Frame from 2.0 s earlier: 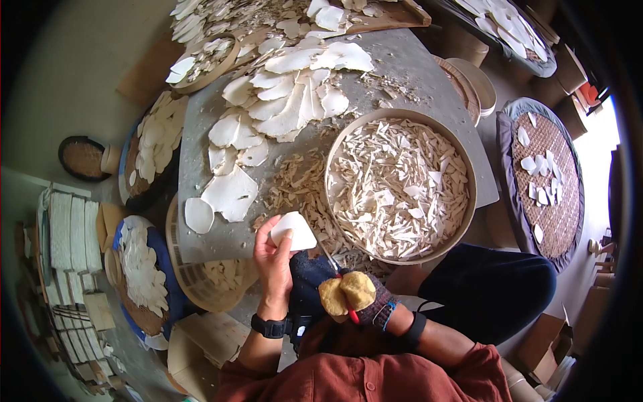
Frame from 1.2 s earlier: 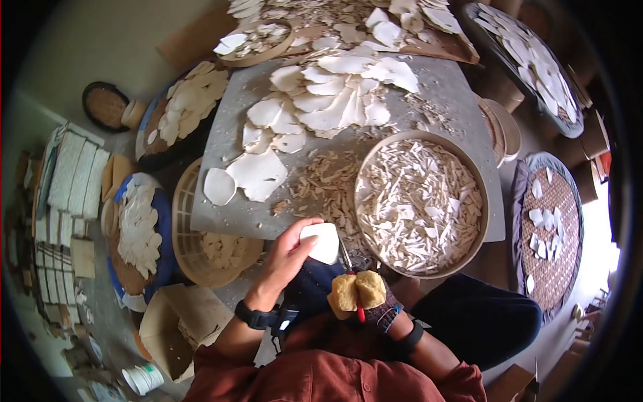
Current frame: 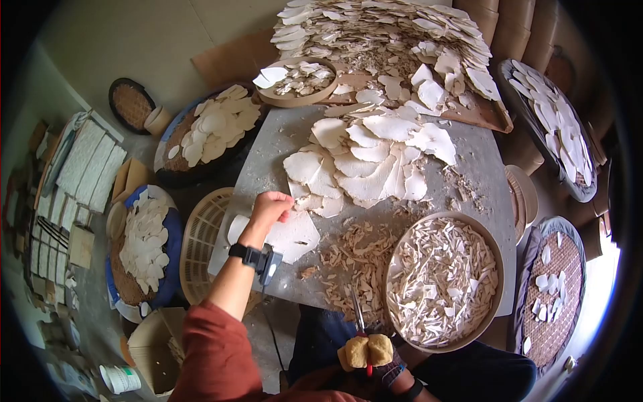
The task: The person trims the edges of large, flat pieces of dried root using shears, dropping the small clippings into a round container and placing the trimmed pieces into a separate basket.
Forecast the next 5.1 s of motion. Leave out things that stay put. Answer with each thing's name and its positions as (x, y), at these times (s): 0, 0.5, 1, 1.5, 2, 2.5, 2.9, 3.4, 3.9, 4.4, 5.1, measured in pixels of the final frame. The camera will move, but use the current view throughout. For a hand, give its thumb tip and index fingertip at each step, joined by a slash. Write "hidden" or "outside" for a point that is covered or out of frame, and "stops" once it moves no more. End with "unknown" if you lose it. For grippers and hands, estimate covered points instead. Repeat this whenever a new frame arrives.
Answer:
red shears with yellow padded handles: (363, 338) (362, 342) (362, 342) (367, 341) (369, 342) (372, 347) (371, 346) (372, 348) (368, 348) (344, 369) (368, 348)
long narrow white root slice: (303, 195) (312, 201) (311, 247) (369, 306) (348, 311) (350, 310) (363, 313) (363, 312) (359, 312) (212, 316) hidden
small ragged white root offcut: hidden hidden hidden hidden (374, 288) (374, 288) (374, 288) (374, 288) (374, 288) (374, 288) (341, 283)
left hand: (291, 203)/(292, 203) (303, 194)/(301, 196) (295, 257)/(295, 245) (351, 317)/(353, 297) (344, 315)/(346, 299) (343, 309)/(339, 291) (353, 313)/(350, 293) (354, 309)/(354, 292) (351, 309)/(345, 288) (281, 300)/(281, 283) (341, 285)/(335, 272)
right hand: (365, 348)/(354, 340) (358, 355)/(350, 345) (354, 353)/(350, 345) (369, 337)/(356, 331) (367, 349)/(354, 340) (367, 356)/(362, 351) (360, 358)/(355, 349) (363, 359)/(355, 351) (361, 359)/(350, 352) (344, 377)/(340, 369) (360, 362)/(354, 349)

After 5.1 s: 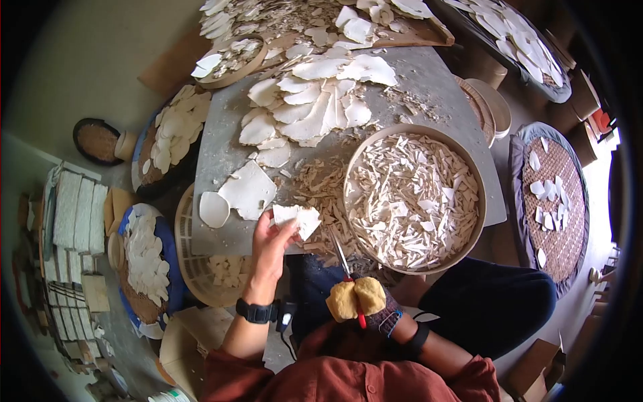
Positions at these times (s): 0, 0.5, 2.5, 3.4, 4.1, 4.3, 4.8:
red shears with yellow padded handles: (351, 283) (361, 272) hidden (356, 280) (355, 285) (358, 286) (350, 282)
small ragged white root offcut: (296, 219) (328, 237) hidden (324, 234) (330, 237) (303, 215) (321, 224)
left hand: (293, 219)/(287, 209) (327, 241)/(316, 228) unknown

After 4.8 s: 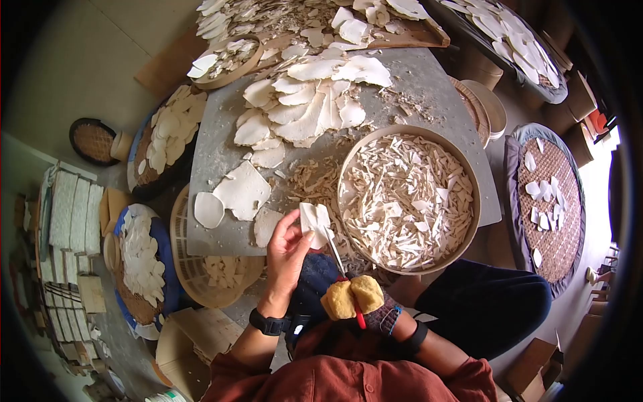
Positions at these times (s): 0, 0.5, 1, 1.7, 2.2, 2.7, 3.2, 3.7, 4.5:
red shears with yellow padded handles: (345, 282) (349, 280) (341, 282) (348, 279) (355, 275) (362, 269) (357, 270) (328, 273) (354, 278)
rounded brownish root slice: (266, 226) (266, 226) (266, 226) (284, 232) (316, 234) (293, 253) (257, 254) (177, 351) hidden
left hand: (309, 233)/(299, 212) (310, 236)/(303, 214) (245, 257)/(231, 239) (274, 240)/(270, 227) (315, 245)/(300, 224) (282, 250)/(287, 225) (247, 261)/(251, 254) (182, 356)/(186, 350) (235, 207)/(238, 197)
right hand: (341, 298)/(333, 290) (345, 289)/(336, 287) (340, 298)/(329, 289) (337, 301)/(331, 289) (342, 302)/(335, 285) (368, 272)/(356, 268) (380, 266)/(356, 266) (340, 292)/(331, 284) (367, 271)/(347, 276)

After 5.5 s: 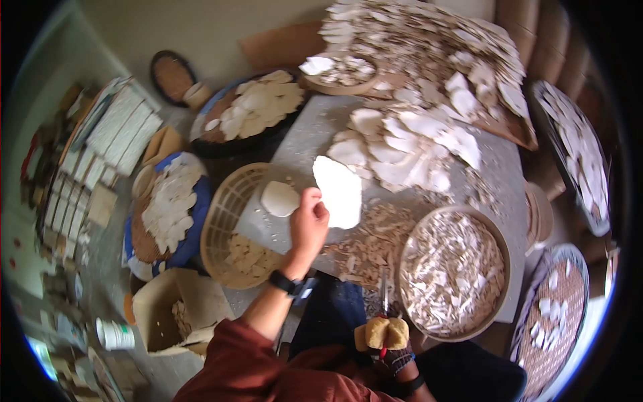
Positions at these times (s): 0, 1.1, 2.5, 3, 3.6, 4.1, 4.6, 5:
large flat white root slice: (338, 192) (367, 268) (359, 277) (359, 291) (353, 270) (352, 263) (352, 267) (342, 254)
left hand: (322, 206)/(319, 195) (361, 291)/(342, 260) (355, 294)/(345, 253) (352, 304)/(353, 262) (342, 271)/(332, 238) (347, 273)/(334, 234) (347, 270)/(346, 233) (335, 260)/(339, 256)
right hand: (387, 326)/(377, 319) (371, 332)/(372, 317) (370, 333)/(368, 320) (374, 333)/(375, 320) (391, 326)/(380, 321) (367, 339)/(364, 325) (371, 342)/(368, 331) (371, 345)/(367, 336)

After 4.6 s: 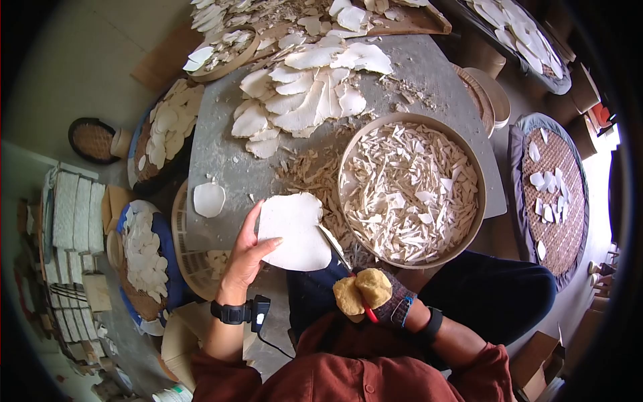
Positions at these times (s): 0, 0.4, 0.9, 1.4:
large flat white root slice: (293, 232) (268, 226) (284, 234) (285, 214)
left hand: (280, 241)/(265, 203) (259, 237)/(257, 231) (272, 243)/(276, 242) (271, 238)/(267, 221)

